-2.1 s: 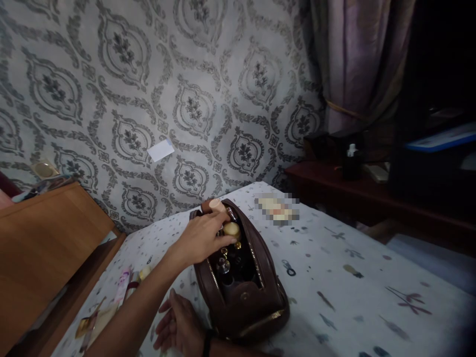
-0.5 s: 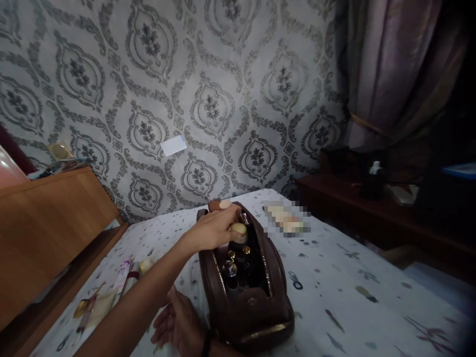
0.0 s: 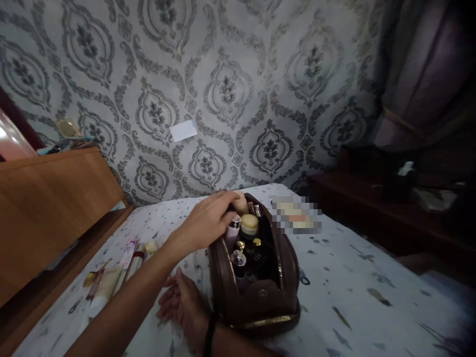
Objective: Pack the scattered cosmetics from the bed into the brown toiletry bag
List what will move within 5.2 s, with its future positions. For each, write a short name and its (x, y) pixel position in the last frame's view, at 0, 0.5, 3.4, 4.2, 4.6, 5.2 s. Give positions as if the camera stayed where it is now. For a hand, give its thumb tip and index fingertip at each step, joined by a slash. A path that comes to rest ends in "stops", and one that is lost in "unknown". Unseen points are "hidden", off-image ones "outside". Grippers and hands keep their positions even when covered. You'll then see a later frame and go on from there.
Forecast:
left hand: (233, 212)/(243, 204) (171, 272)/(181, 268) unknown

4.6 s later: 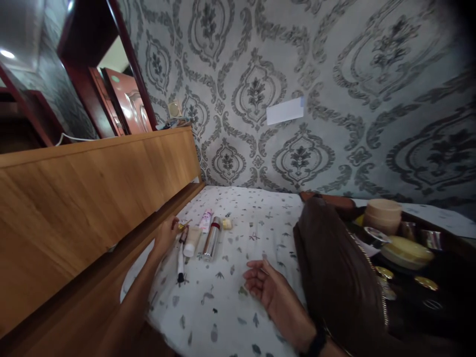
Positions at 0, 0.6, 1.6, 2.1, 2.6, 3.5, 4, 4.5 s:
gold ornamental cosmetic applicator with thin stem: (179, 225) hidden (247, 251) (244, 251) (240, 251) (244, 251) (256, 235) (439, 241)
right hand: (262, 259)/(251, 268) (260, 258)/(250, 267) (262, 258)/(258, 277) (261, 260)/(255, 272) (259, 261)/(257, 272) (273, 262)/(257, 274) (274, 253)/(256, 272) (270, 255)/(252, 271)

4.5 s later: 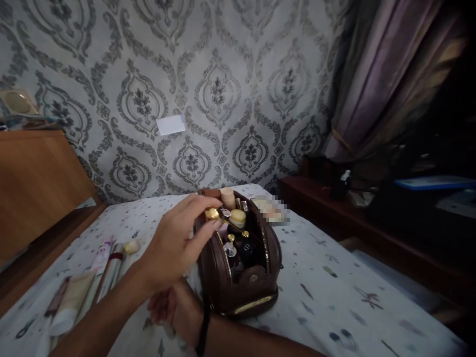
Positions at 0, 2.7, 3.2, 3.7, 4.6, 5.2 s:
gold ornamental cosmetic applicator with thin stem: (214, 214) (247, 225) (246, 227) (245, 223) stops
left hand: (214, 219)/(222, 209) (247, 228)/(247, 226) (245, 229)/(246, 224) (242, 228)/(247, 221) (182, 223)/(183, 219) (49, 269)/(54, 267)

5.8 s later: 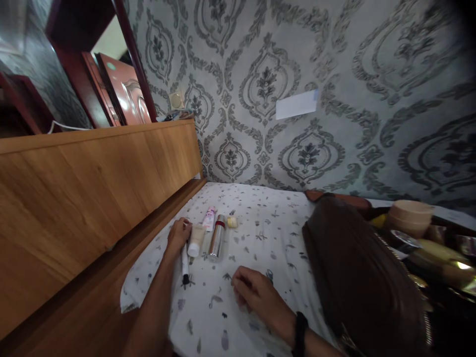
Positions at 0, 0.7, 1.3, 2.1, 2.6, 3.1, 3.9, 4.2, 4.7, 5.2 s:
small cream jar with yellow lid: (232, 221) (232, 221) (232, 221) (232, 221) (232, 221) (233, 222) (249, 243) (254, 253) stops
left hand: (190, 224)/(189, 224) (188, 223)/(186, 223) (187, 235)/(186, 236) (189, 245)/(187, 242) (215, 226)/(216, 222) (234, 228)/(237, 222) (259, 250)/(256, 239) (261, 257)/(258, 244) stops
right hand: (230, 280)/(237, 291) (230, 271)/(235, 286) (232, 272)/(236, 285) (239, 280)/(239, 286) (235, 279)/(237, 286) (240, 262)/(240, 270) (285, 251)/(260, 251) (281, 253)/(260, 253) (283, 251)/(257, 250) (284, 247)/(257, 251)

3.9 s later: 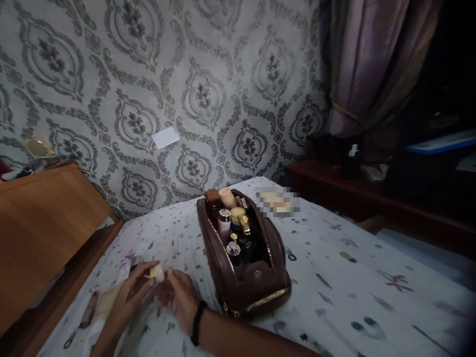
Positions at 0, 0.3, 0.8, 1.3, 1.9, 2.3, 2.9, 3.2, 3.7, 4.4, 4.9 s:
small cream jar with yellow lid: (157, 273) (161, 280) (163, 279) (164, 279) (161, 277) (160, 278) (159, 279) (160, 266) (165, 228) (184, 215) (193, 203)
left hand: (156, 277)/(160, 265) (158, 283)/(162, 269) (160, 283)/(162, 271) (159, 285)/(162, 269) (156, 285)/(159, 263) (155, 283)/(159, 265) (155, 281)/(159, 269) (156, 268)/(158, 257) (160, 227)/(164, 219) (180, 214)/(184, 206) (190, 202)/(193, 194)
right hand: (170, 264)/(164, 275) (166, 269)/(164, 277) (169, 266)/(161, 276) (169, 262)/(161, 277) (161, 267)/(158, 274) (160, 267)/(158, 275) (163, 266)/(160, 276) (171, 258)/(162, 274) stops

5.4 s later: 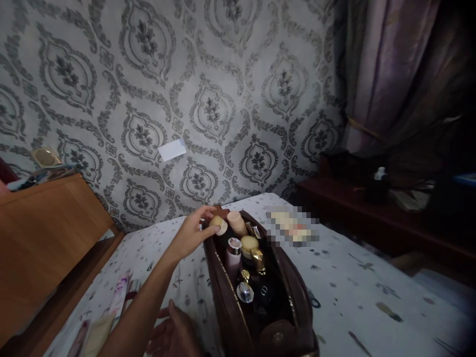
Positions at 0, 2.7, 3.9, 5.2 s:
silver bottle with dark red band: (131, 297) (131, 297) (131, 297) (137, 310)
left hand: (219, 225)/(218, 211) outside outside outside/(124, 333)

